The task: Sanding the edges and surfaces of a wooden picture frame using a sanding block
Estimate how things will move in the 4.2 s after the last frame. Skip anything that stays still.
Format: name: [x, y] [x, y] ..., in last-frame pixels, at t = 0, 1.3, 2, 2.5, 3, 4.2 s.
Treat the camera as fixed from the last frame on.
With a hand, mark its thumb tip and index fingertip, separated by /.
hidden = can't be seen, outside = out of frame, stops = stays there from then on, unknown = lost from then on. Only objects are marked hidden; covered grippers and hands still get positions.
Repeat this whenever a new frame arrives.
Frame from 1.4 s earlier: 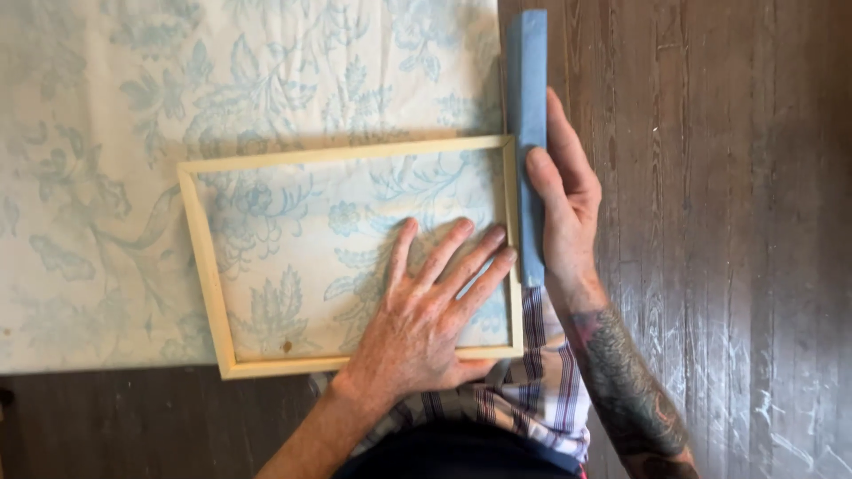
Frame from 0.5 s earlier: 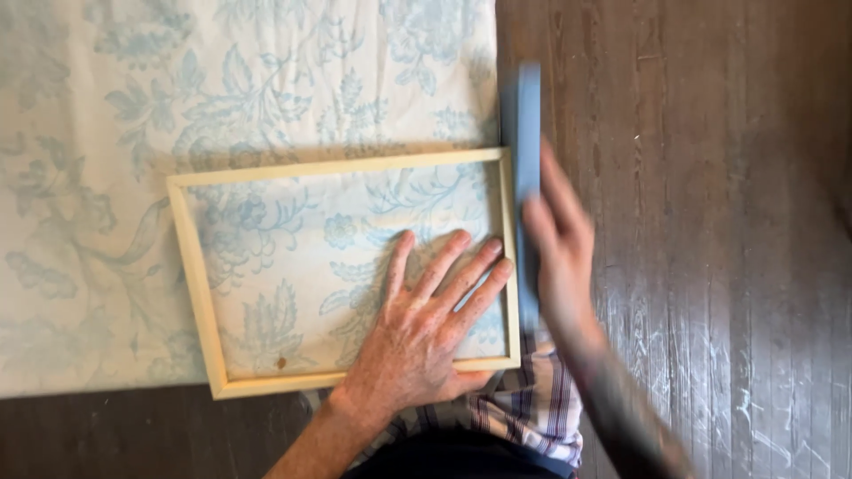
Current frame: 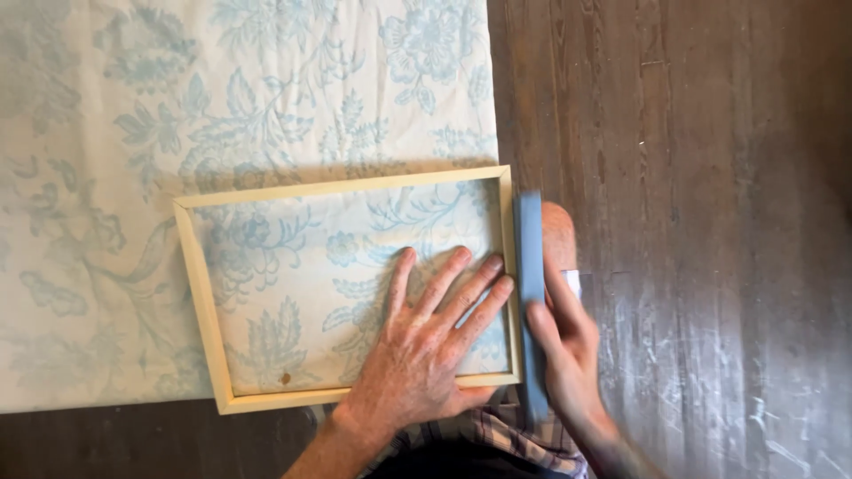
blue sanding block: [531, 309] [534, 299] [534, 154] [539, 257] [544, 275] [551, 348]
left hand: [497, 399]/[509, 283] [508, 380]/[486, 291] [522, 384]/[503, 285] [516, 394]/[517, 275] [513, 391]/[517, 273] [517, 373]/[514, 275]
right hand: [535, 295]/[544, 243] [533, 330]/[541, 279] [537, 183]/[541, 131] [544, 253]/[552, 200] [542, 259]/[557, 206] [550, 346]/[556, 288]

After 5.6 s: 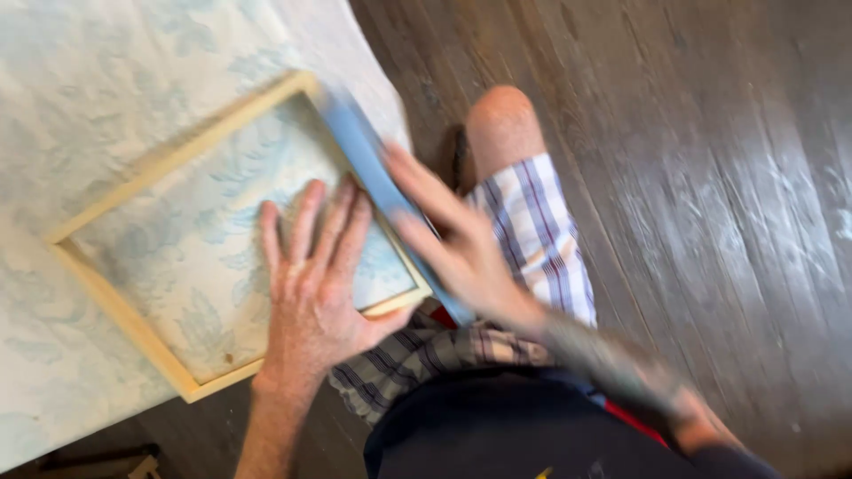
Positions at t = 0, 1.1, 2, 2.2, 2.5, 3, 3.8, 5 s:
blue sanding block: [391, 202] [455, 298] [427, 254] [388, 189] [396, 192] [391, 184] [411, 218] [445, 255]
left hand: [416, 297]/[361, 199] [434, 290]/[364, 191] [432, 298]/[369, 192] [425, 295]/[363, 193] [425, 293]/[366, 194] [420, 290]/[366, 195] [422, 297]/[363, 195] [443, 284]/[375, 183]
right hand: [394, 219]/[386, 159] [447, 302]/[463, 232] [421, 259]/[421, 189] [400, 211]/[397, 145] [404, 209]/[390, 152] [395, 208]/[383, 148] [417, 248]/[409, 196] [439, 267]/[447, 193]

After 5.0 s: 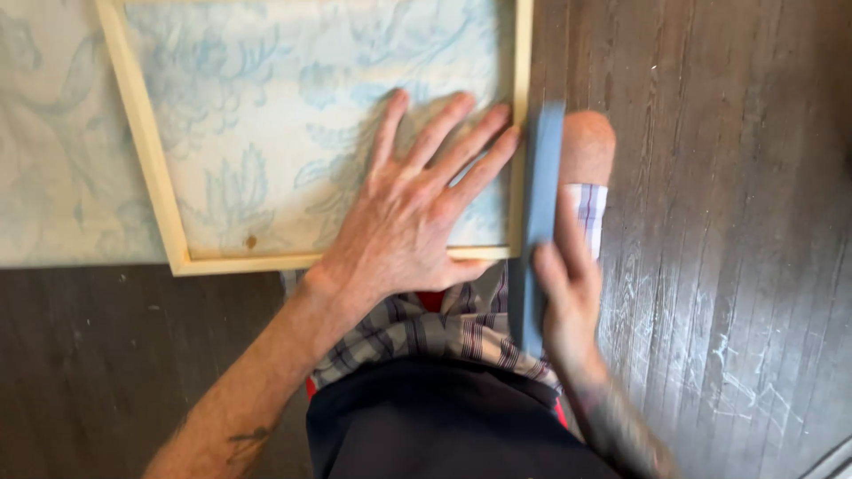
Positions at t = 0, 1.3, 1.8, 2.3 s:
blue sanding block: [538, 232] [544, 48] [552, 33] outside
left hand: [498, 262]/[509, 132] [489, 267]/[515, 133] [513, 251]/[516, 133] [497, 257]/[496, 147]
right hand: [538, 239]/[559, 175] [549, 67]/[575, 4] [560, 56]/outside [555, 42]/outside

